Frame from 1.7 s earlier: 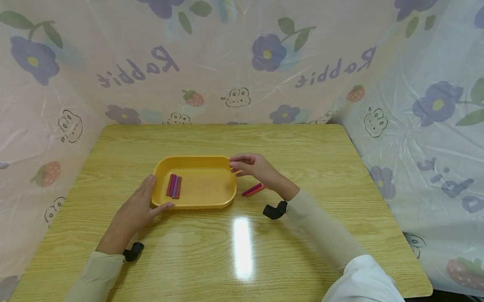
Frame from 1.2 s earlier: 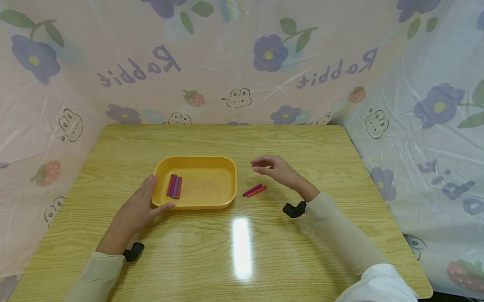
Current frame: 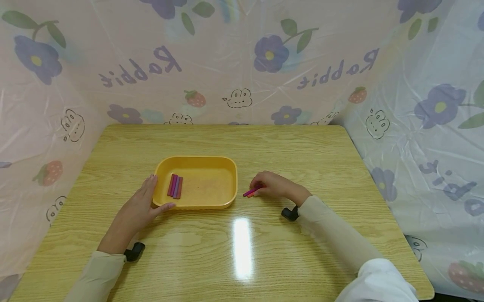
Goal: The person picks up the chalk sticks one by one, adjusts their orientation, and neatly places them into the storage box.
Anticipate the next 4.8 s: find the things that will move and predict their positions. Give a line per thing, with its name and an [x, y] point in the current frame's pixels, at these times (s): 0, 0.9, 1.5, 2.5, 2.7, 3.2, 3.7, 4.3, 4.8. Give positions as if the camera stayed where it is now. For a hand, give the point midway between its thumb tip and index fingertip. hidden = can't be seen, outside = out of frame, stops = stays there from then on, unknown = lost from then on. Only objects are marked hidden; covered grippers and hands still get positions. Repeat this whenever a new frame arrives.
magenta chalk stick: [253, 190] [252, 191] [253, 194] [255, 178] [256, 177] [254, 170] [250, 167] [235, 169] [221, 171]
right hand: [254, 194] [255, 195] [255, 198] [256, 181] [256, 178] [255, 172] [250, 168] [234, 170] [220, 172]

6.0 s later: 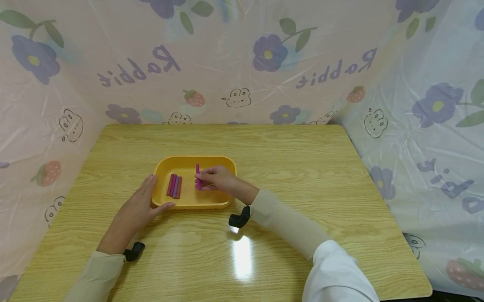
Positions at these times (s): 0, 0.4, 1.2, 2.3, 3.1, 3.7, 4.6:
magenta chalk stick: [198, 177] [194, 180] [187, 186] stops
right hand: [197, 178] [193, 181] [186, 186] [184, 187] [185, 188] [185, 185] [203, 169]

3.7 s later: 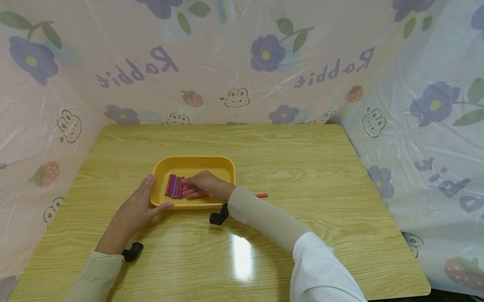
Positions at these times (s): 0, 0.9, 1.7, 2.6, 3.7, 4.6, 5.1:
right hand: [183, 185] [201, 169] [241, 169] [258, 179] [255, 198] [255, 199] [254, 193]

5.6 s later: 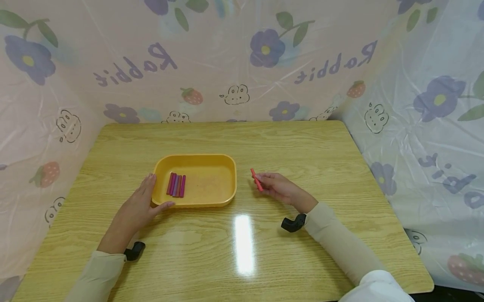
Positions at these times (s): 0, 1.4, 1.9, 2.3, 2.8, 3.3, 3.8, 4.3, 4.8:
orange-red chalk stick: [256, 180] [241, 166] [223, 164] [211, 167] [200, 168] [194, 172] [192, 176] [193, 182] [192, 183]
right hand: [258, 179] [241, 163] [223, 162] [210, 164] [198, 166] [193, 170] [192, 175] [191, 180] [190, 181]

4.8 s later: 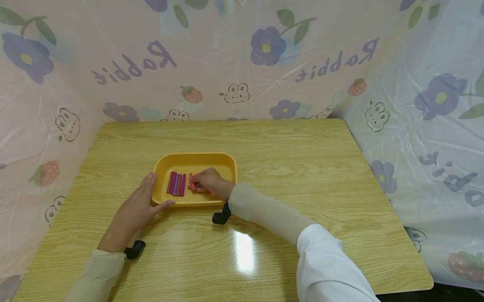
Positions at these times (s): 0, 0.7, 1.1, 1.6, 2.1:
right hand: [190, 180] [189, 181] [191, 180] [191, 180] [197, 168]

